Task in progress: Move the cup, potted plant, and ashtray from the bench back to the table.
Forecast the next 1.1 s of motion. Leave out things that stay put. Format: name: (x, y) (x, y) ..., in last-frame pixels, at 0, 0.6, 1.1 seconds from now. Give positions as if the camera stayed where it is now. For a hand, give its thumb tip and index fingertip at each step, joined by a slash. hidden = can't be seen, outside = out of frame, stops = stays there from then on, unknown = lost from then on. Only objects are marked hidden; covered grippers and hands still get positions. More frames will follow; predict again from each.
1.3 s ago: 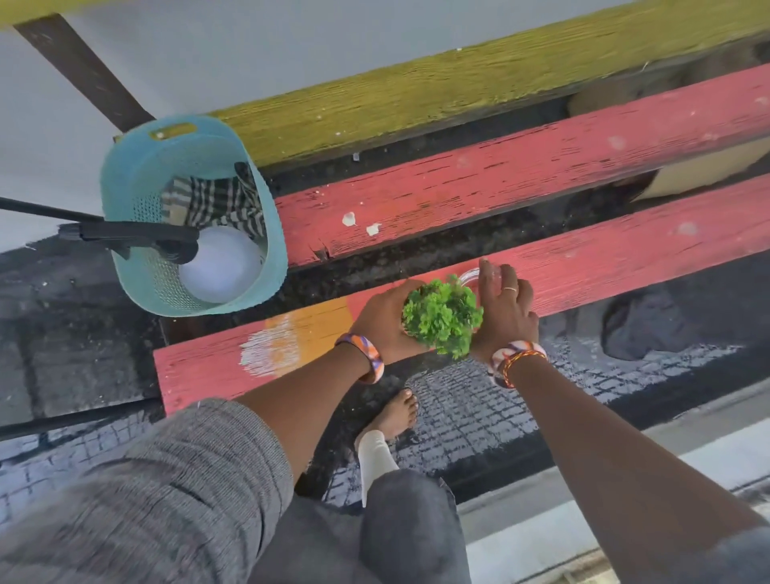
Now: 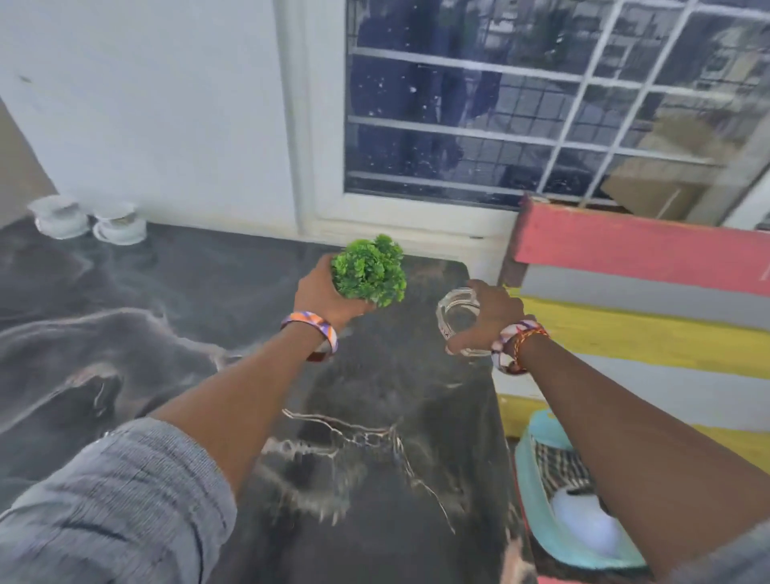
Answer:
small green potted plant: (369, 272) (341, 248) (346, 242)
clear glass ashtray: (463, 320) (405, 270) (402, 268)
left hand: (378, 301)/(350, 265) (351, 267)/(327, 246) (355, 264)/(325, 237)
right hand: (442, 351)/(462, 287) (383, 279)/(418, 257) (379, 274)/(421, 250)

